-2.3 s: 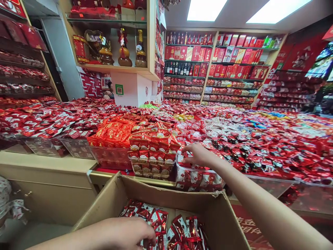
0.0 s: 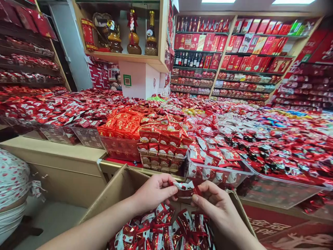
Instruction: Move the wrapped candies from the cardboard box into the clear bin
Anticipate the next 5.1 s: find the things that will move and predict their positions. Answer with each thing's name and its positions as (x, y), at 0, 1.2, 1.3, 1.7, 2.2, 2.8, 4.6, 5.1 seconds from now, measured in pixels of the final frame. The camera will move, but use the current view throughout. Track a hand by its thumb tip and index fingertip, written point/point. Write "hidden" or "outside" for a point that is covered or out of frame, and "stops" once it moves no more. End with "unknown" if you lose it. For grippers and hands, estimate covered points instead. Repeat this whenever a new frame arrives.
red and white wrapped candy: (186, 190) (234, 154) (232, 156) (227, 157) (225, 158) (233, 157) hidden hidden
left hand: (183, 189)/(179, 191) (184, 200)/(181, 201) (185, 202)/(181, 203) (184, 206)/(180, 206) (182, 213)/(183, 211) (224, 158)/(224, 157) unknown
right hand: (193, 196)/(196, 196) (244, 153)/(236, 149) (241, 154)/(233, 151) (234, 153)/(227, 152) (229, 152)/(222, 152) (242, 152)/(233, 153) (189, 212)/(185, 215) (222, 151)/(218, 151)

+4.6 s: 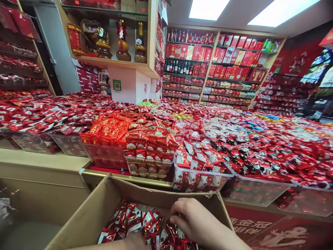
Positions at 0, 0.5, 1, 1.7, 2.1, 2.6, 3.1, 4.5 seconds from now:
red and white wrapped candy: hidden hidden hidden (171, 206) (171, 202) (166, 196) (168, 205) (181, 157)
right hand: (175, 222)/(171, 225) (206, 157)/(203, 157) (198, 159)/(194, 160) (164, 220)/(166, 193) (172, 208)/(166, 198) (180, 197)/(179, 181) (175, 209)/(174, 192) (186, 155)/(184, 150)

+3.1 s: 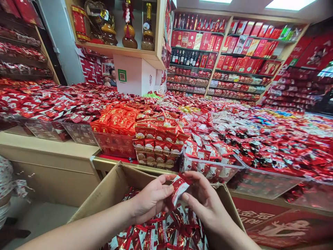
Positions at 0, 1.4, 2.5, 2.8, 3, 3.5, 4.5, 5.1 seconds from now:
red and white wrapped candy: (178, 189) (190, 146) hidden hidden hidden hidden hidden hidden
red and white wrapped candy: hidden (177, 192) (176, 199) (177, 200) (177, 201) (177, 184) (196, 141) (194, 146)
left hand: (176, 186)/(179, 179) (178, 198)/(178, 192) (178, 206)/(178, 198) (177, 207)/(178, 199) (177, 208)/(178, 200) (179, 189)/(176, 181) (177, 215)/(177, 209) (176, 227)/(178, 220)
right hand: (185, 193)/(184, 177) (195, 145)/(192, 140) (227, 145)/(226, 145) (222, 153)/(220, 156) (221, 155)/(218, 157) (191, 181)/(186, 175) (196, 146)/(194, 149) (196, 148)/(192, 148)

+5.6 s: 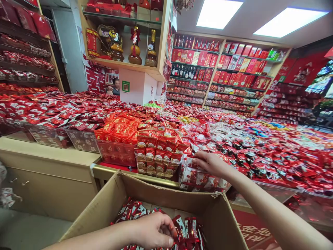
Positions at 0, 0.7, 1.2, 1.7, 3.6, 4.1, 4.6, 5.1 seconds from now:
red and white wrapped candy: hidden hidden hidden hidden hidden (177, 220) (181, 230) (188, 204)
left hand: (172, 246)/(177, 238) (194, 160)/(199, 157) (195, 161)/(193, 158) (204, 161)/(198, 157) outside outside/(157, 243) outside/(186, 244) (182, 224)/(185, 221)
right hand: (194, 159)/(195, 164) (205, 165)/(195, 157) (203, 160)/(193, 151) (223, 166)/(214, 161) unknown

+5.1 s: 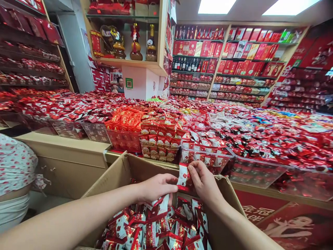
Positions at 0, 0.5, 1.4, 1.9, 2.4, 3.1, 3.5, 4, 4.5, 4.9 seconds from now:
red and white wrapped candy: (183, 176) (178, 167) (186, 140) (186, 144) stops
red and white wrapped candy: (162, 205) (162, 193) (163, 179) (164, 172) (172, 164) (163, 160) (165, 159) (166, 165) (203, 128) (198, 124)
left hand: (177, 188)/(181, 189) (175, 171)/(174, 185) (171, 181)/(172, 188) (168, 155)/(169, 163) (167, 156)/(170, 164) (165, 154)/(167, 151) (166, 159)/(164, 146) (162, 155)/(168, 156) (171, 170)/(171, 177) (172, 178)/(170, 181)
right hand: (190, 167)/(189, 171) (176, 169)/(176, 162) (187, 140)/(186, 136) (174, 147)/(174, 148) (172, 156)/(173, 156) (176, 162)/(170, 156) (172, 158)/(173, 152) (171, 162)/(168, 161) (206, 125)/(206, 124) (200, 122)/(200, 120)

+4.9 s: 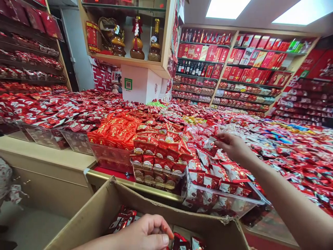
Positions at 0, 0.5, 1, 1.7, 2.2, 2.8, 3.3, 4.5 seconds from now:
red and white wrapped candy: (210, 144) (191, 147) (192, 150) hidden hidden hidden hidden hidden
red and white wrapped candy: hidden hidden hidden hidden hidden (151, 234) (160, 209) (170, 208)
left hand: (174, 242)/(171, 240) outside outside outside outside (159, 220)/(165, 205) (158, 195)/(158, 195) (166, 202)/(173, 202)
right hand: (213, 142)/(212, 139) (197, 145)/(193, 143) (199, 146)/(195, 143) (201, 170)/(199, 169) (198, 166)/(194, 161) (173, 211)/(173, 200) (168, 207)/(170, 213) (181, 200)/(180, 205)

